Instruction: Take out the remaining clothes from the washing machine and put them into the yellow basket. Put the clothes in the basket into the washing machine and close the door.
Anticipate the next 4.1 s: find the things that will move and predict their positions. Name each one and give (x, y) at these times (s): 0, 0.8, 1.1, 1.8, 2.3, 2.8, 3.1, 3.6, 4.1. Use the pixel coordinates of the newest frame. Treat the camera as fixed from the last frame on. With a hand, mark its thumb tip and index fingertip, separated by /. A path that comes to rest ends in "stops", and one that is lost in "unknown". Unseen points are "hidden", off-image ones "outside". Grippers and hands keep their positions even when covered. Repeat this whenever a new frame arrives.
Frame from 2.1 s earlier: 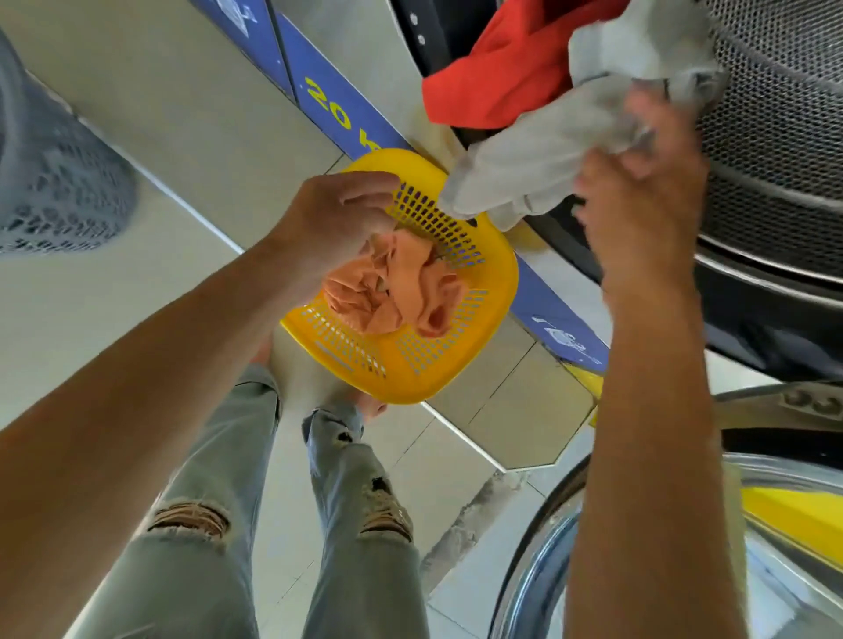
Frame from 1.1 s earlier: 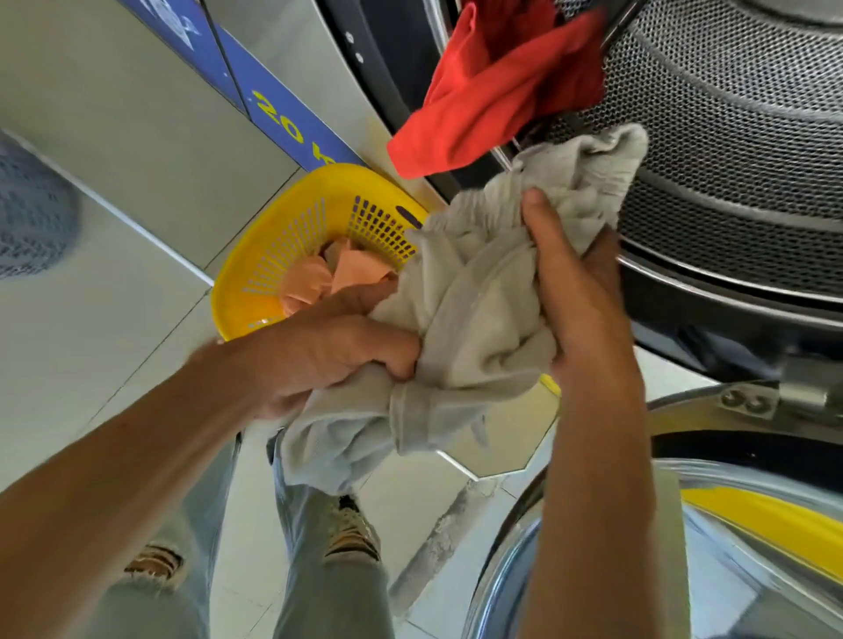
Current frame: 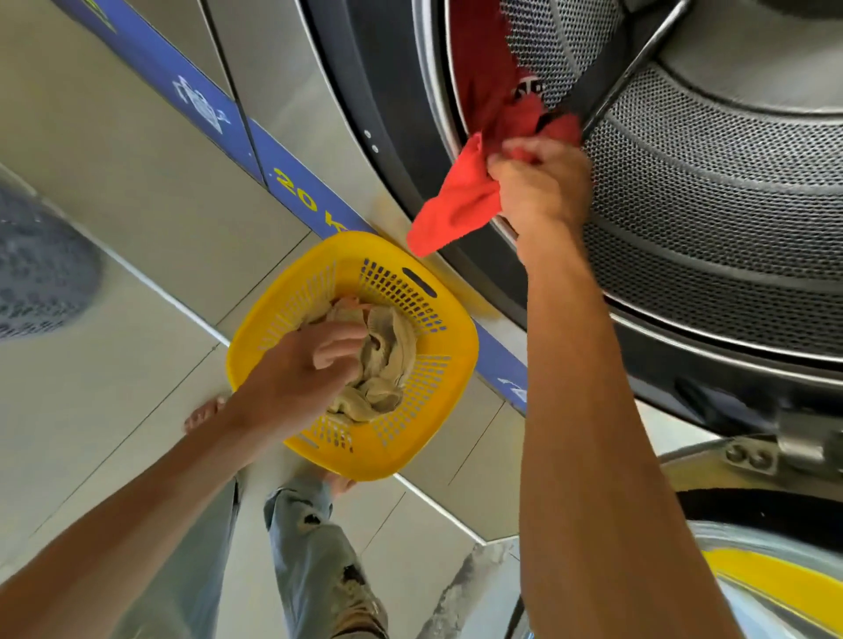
yellow plastic basket: (356, 356) (356, 356) (356, 356) (361, 349) (285, 448) outside outside hidden hidden
red garment: (481, 165) (435, 315) (425, 270) (470, 519) stops
left hand: (358, 367)/(372, 334) (345, 414)/(402, 402) (277, 353)/(301, 346) (273, 333)/(296, 299) (141, 389)/(241, 298) outside/(27, 421) outside/(69, 596) outside outside
right hand: (485, 153)/(492, 151) (451, 219)/(570, 174) (413, 267)/(446, 239) (419, 415)/(457, 372) (410, 507)/(439, 446) outside outside outside unknown

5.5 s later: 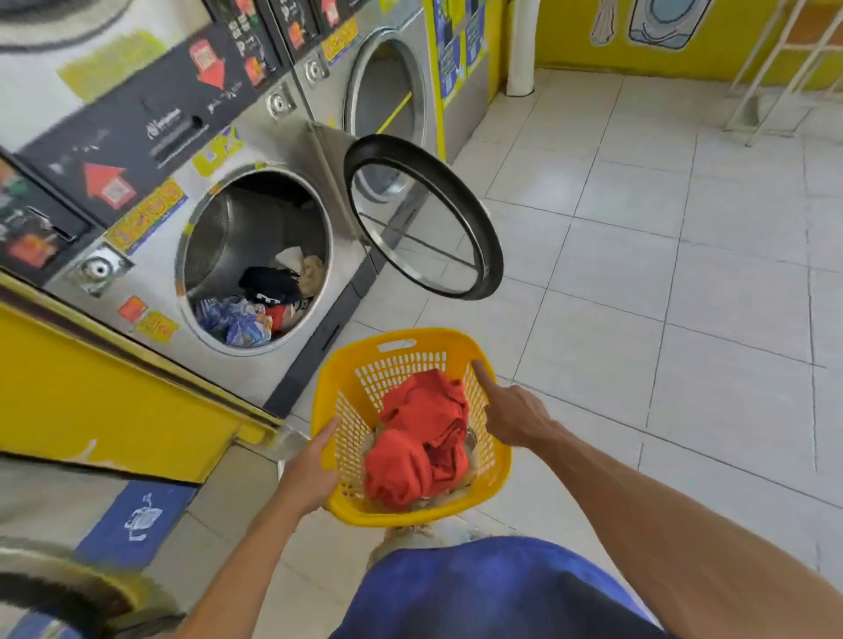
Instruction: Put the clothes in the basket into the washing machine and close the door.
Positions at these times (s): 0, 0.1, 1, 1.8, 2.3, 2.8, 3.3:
yellow plastic basket: (411, 427) (411, 404) (348, 350) (333, 294) (322, 299) (318, 332) (339, 369)
left hand: (337, 475)/(342, 415) (341, 453)/(340, 397) (314, 396)/(310, 376) (320, 336)/(301, 330) (328, 326)/(300, 342) (335, 373)/(312, 377) (372, 387)/(360, 400)
right hand: (494, 412)/(476, 353) (490, 385)/(470, 330) (389, 305)/(363, 283) (354, 250)/(331, 243) (332, 256)/(307, 258) (313, 288)/(319, 298) (320, 340)/(327, 343)

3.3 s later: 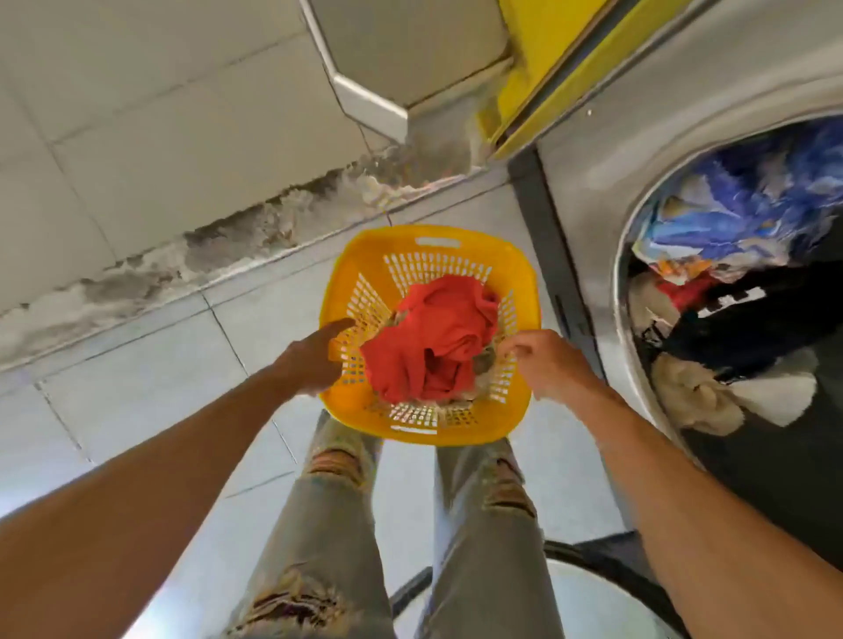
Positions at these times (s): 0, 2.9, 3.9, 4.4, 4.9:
yellow plastic basket: (429, 335) (467, 273) stops
light grey garment: (482, 365) (482, 365) (459, 265) (458, 301) (468, 397)
red garment: (431, 339) (834, 453) (782, 412) stops
left hand: (333, 367)/(349, 321) (708, 415)/(730, 381) (442, 307)/(439, 295) (475, 295)/(448, 286) (490, 412)/(527, 384)
right hand: (515, 348)/(494, 357) (826, 446)/outside (441, 296)/(455, 274) (465, 340)/(457, 335) (511, 313)/(514, 300)

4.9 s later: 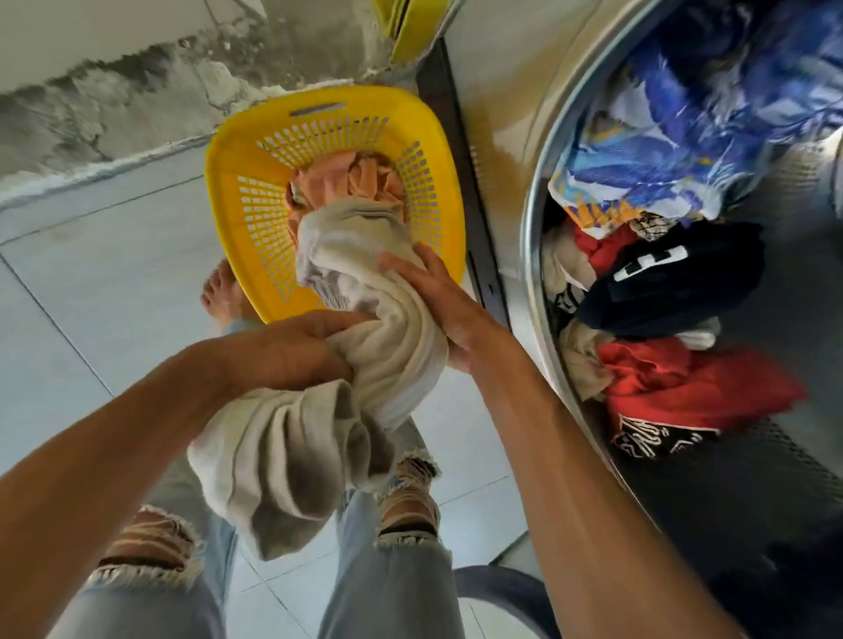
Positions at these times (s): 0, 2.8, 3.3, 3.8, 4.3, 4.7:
yellow plastic basket: (336, 198) (336, 198) (336, 198) (336, 198) (338, 220) (303, 219)
light grey garment: (336, 375) (690, 331) stops
peach-pink garment: (345, 184) hidden hidden (725, 230) stops

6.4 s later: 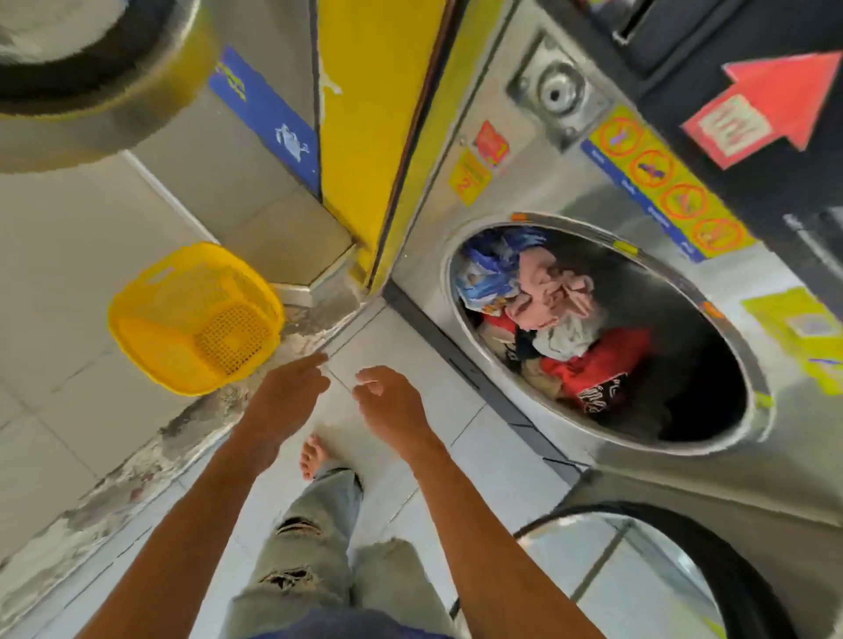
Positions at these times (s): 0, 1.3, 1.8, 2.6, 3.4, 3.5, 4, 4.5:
round dryer door with black gasket: (639, 580) outside outside (590, 459) (656, 332) (646, 329) (625, 323) (618, 321)
left hand: (317, 389)/(333, 376) outside outside (467, 450)/(501, 362) (525, 269)/(528, 237) (515, 259)/(514, 242) (497, 226)/(474, 232) (520, 232)/(480, 236)
right hand: (361, 391)/(356, 380) outside outside (631, 407)/(583, 424) (613, 275)/(608, 273) (592, 275)/(583, 274) (502, 273)/(510, 260) (471, 257)/(489, 256)

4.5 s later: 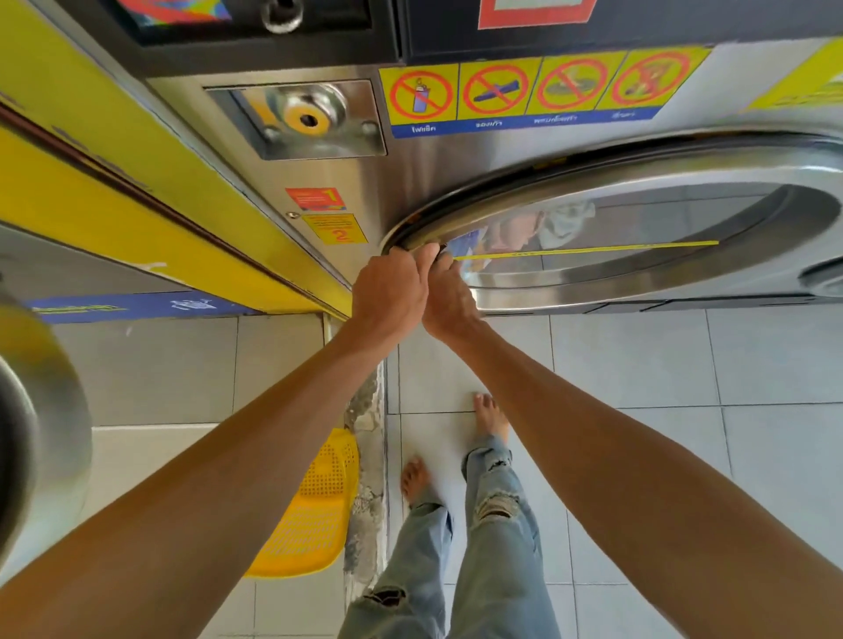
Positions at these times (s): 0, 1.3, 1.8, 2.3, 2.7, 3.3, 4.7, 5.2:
round dryer door with black gasket: (613, 231) (405, 290) stops
round steel washing machine door: (33, 435) (33, 435) (33, 435) outside outside outside outside outside
left hand: (433, 238)/(403, 267) (252, 453)/(277, 454) outside outside outside outside outside outside
right hand: (416, 279)/(430, 256) (317, 396)/(332, 367) outside/(17, 577) outside outside outside outside outside

